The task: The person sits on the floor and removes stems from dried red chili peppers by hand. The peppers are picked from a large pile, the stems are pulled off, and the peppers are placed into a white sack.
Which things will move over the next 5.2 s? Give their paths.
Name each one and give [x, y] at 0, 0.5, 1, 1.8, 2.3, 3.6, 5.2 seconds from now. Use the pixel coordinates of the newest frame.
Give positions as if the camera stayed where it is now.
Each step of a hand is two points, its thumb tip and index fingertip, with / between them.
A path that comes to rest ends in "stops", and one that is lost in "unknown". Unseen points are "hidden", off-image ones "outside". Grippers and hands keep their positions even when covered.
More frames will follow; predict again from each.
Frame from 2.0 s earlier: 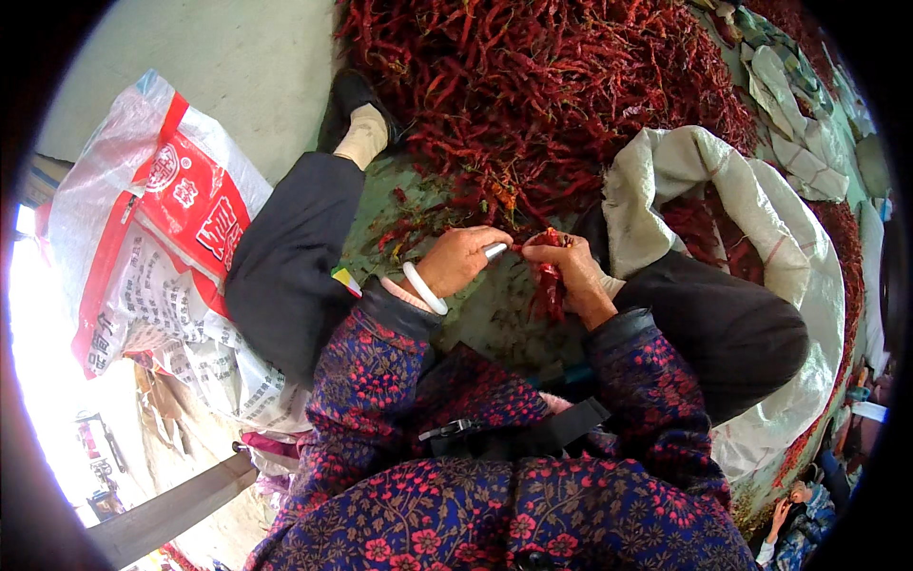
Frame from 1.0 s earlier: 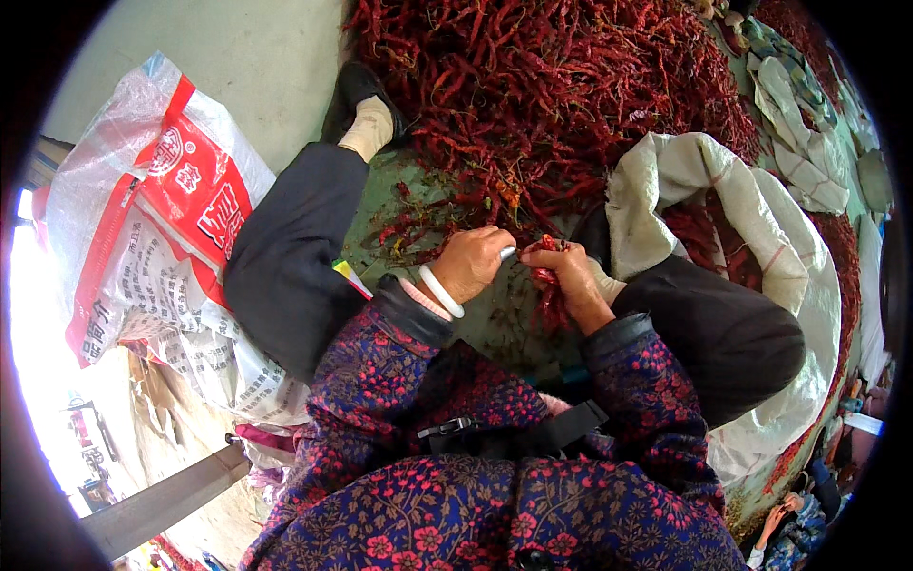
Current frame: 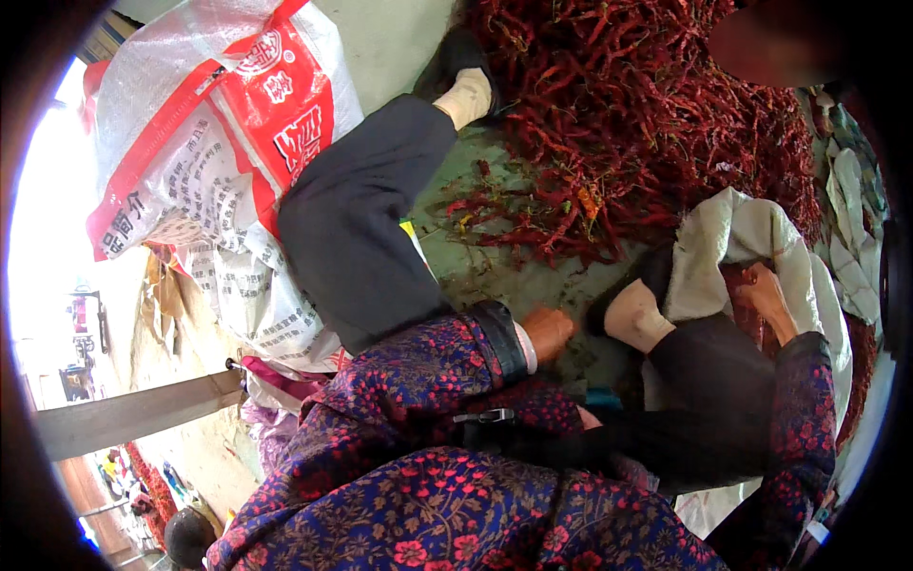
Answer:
small dried red chili: hidden hidden [494, 180] [585, 274] [592, 290] hidden hidden
left hand: [555, 342]/[563, 336] [454, 212]/[450, 212] [479, 191]/[495, 187] [535, 294]/[550, 290] [500, 261]/[515, 255] [485, 217]/[499, 215] [528, 208]/[521, 181]
right hand: [740, 288]/[746, 280] [707, 280]/[715, 255] [716, 302]/[717, 279] [607, 247]/[595, 242] [599, 266]/[594, 258] [583, 270]/[577, 265] [582, 270]/[575, 267]

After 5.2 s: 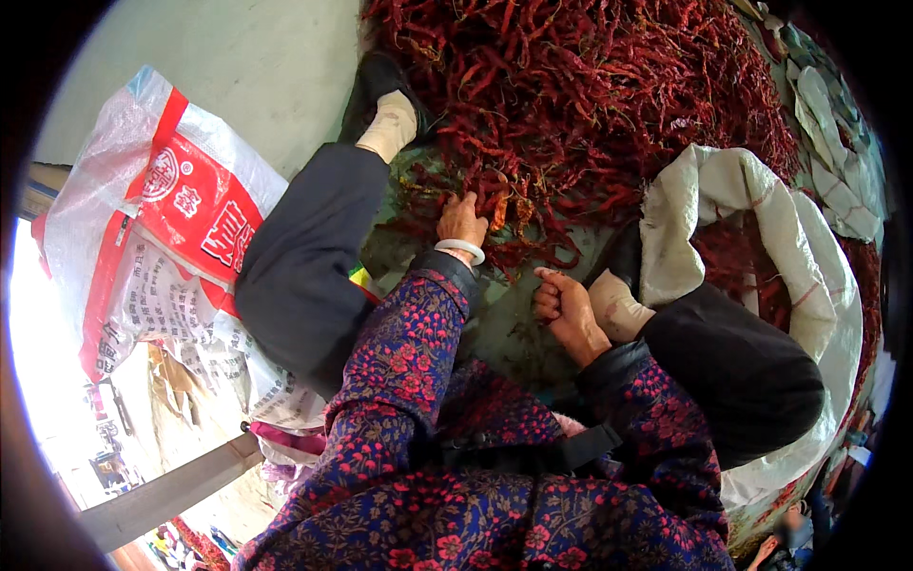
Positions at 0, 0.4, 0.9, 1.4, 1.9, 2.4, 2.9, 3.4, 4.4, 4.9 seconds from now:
orange-red dried chili: [486, 191] [500, 191] [492, 202] [506, 252] hidden hidden hidden hidden hidden hidden
left hand: [481, 220]/[469, 194] [481, 208]/[477, 190] [473, 210]/[476, 197] [483, 248]/[498, 237] [493, 258]/[519, 242] [493, 288]/[495, 287] [502, 294]/[507, 285] [505, 285]/[514, 279] [520, 346]/[535, 338] [522, 218]/[544, 203]
right hand: [546, 273]/[539, 272] [548, 267]/[540, 264] [553, 240]/[542, 236] [546, 223]/[534, 222] [513, 279]/[517, 274] [516, 296]/[516, 291] [528, 291]/[529, 290] [526, 292]/[529, 292] [652, 281]/[660, 284] [560, 239]/[564, 223]

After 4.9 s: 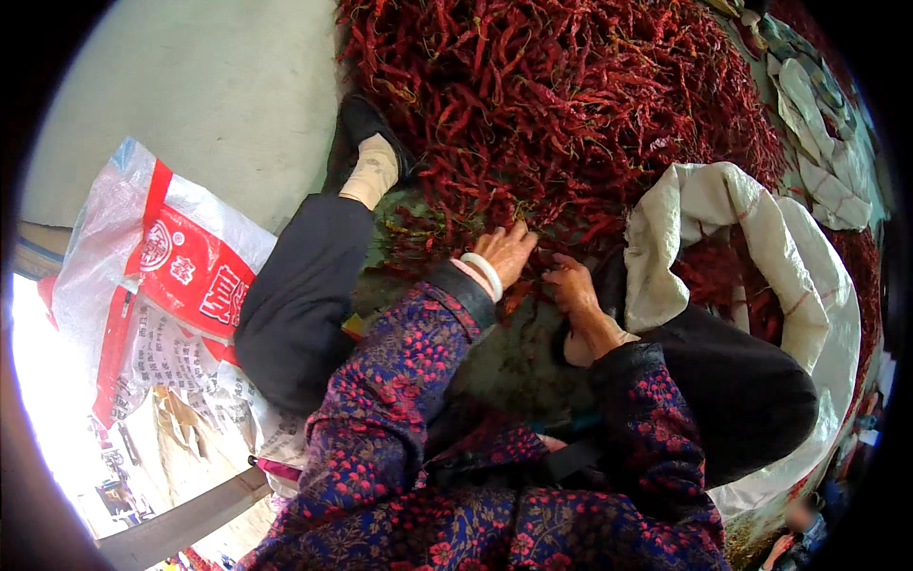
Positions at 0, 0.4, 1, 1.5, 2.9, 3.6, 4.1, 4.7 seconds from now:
handful of dried red chilies: hidden hidden hidden hidden hidden [552, 329] [549, 329] [527, 298]
left hand: [506, 256]/[527, 239] [450, 244]/[460, 238] [472, 246]/[466, 242] [492, 277]/[519, 251] [497, 306]/[496, 304] [497, 297]/[507, 305] [494, 294]/[508, 306] [499, 292]/[504, 292]
right hand: [545, 273]/[549, 255] [521, 285]/[510, 265] [534, 243]/[519, 248] [513, 277]/[511, 281] [514, 308]/[520, 308] [522, 294]/[519, 309] [520, 292]/[516, 306] [519, 294]/[522, 294]

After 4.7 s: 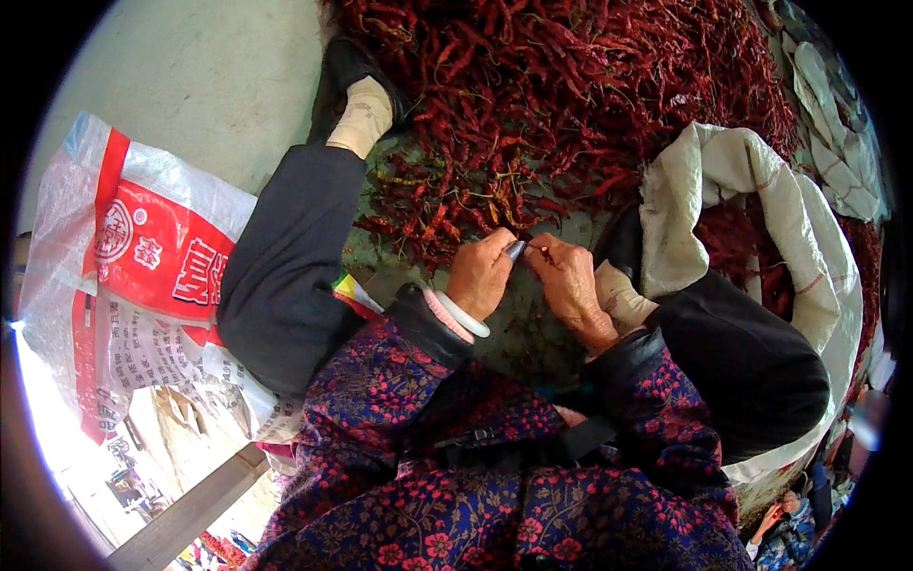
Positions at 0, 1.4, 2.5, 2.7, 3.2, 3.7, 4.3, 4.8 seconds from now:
handful of dried red chilies: [539, 254] [538, 161] [551, 258] [553, 264] [567, 295] [564, 296] [543, 269] [573, 297]
left hand: [509, 248]/[514, 248] [517, 242]/[525, 229] [503, 260]/[518, 248] [505, 262]/[521, 251] [505, 253]/[525, 248] [498, 257]/[517, 256] [504, 264]/[509, 258] [522, 269]/[524, 270]
right hand: [531, 250]/[533, 250] [522, 172]/[530, 170] [536, 267]/[535, 264] [536, 266]/[539, 269] [537, 250]/[531, 260] [532, 251]/[526, 261] [526, 267]/[529, 267] [542, 243]/[541, 254]

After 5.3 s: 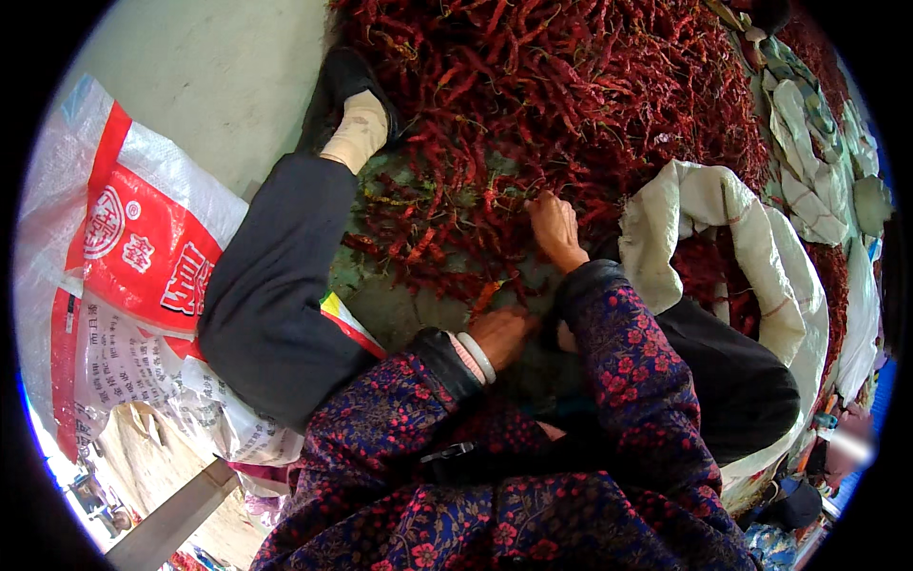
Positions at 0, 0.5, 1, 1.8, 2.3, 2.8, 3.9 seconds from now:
handful of dried red chilies: [577, 281] [591, 246] [513, 198] [582, 261] [568, 285] [535, 281] [589, 255]
left hand: [521, 338]/[535, 327] [495, 265]/[514, 258] [502, 280]/[525, 271] [487, 246]/[511, 207] [485, 260]/[502, 251] [482, 260]/[494, 252] [529, 354]/[541, 344]
right hand: [527, 208]/[540, 207] [585, 192]/[575, 194] [494, 204]/[509, 204] [532, 228]/[531, 236] [520, 256]/[519, 269] [512, 255]/[516, 266] [563, 212]/[569, 221]

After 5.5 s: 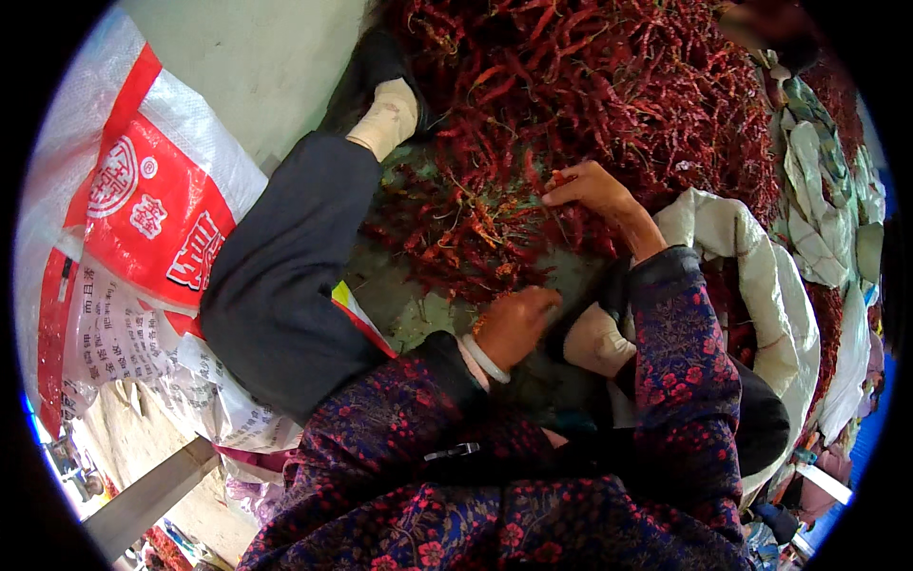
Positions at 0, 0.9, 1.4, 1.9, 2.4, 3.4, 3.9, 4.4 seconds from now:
handful of dried red chilies: [573, 217] [584, 303] [582, 306] [558, 315] [542, 321] [576, 298] [597, 284] [584, 281]
long wrinkled red chili: hidden hidden hidden hidden hidden hidden [588, 214] [548, 218]
left hand: [546, 312]/[557, 297] [523, 306]/[532, 296] [515, 303]/[526, 296] [508, 286]/[511, 280] [504, 278]/[515, 271] [535, 348]/[549, 335] [499, 238]/[515, 202] [509, 257]/[528, 248]
right hand: [550, 199]/[550, 197] [558, 284]/[549, 275] [549, 297]/[542, 292] [534, 289]/[539, 297] [532, 288]/[538, 295] [505, 240]/[504, 224] [569, 255]/[560, 239] [560, 246]/[552, 227]

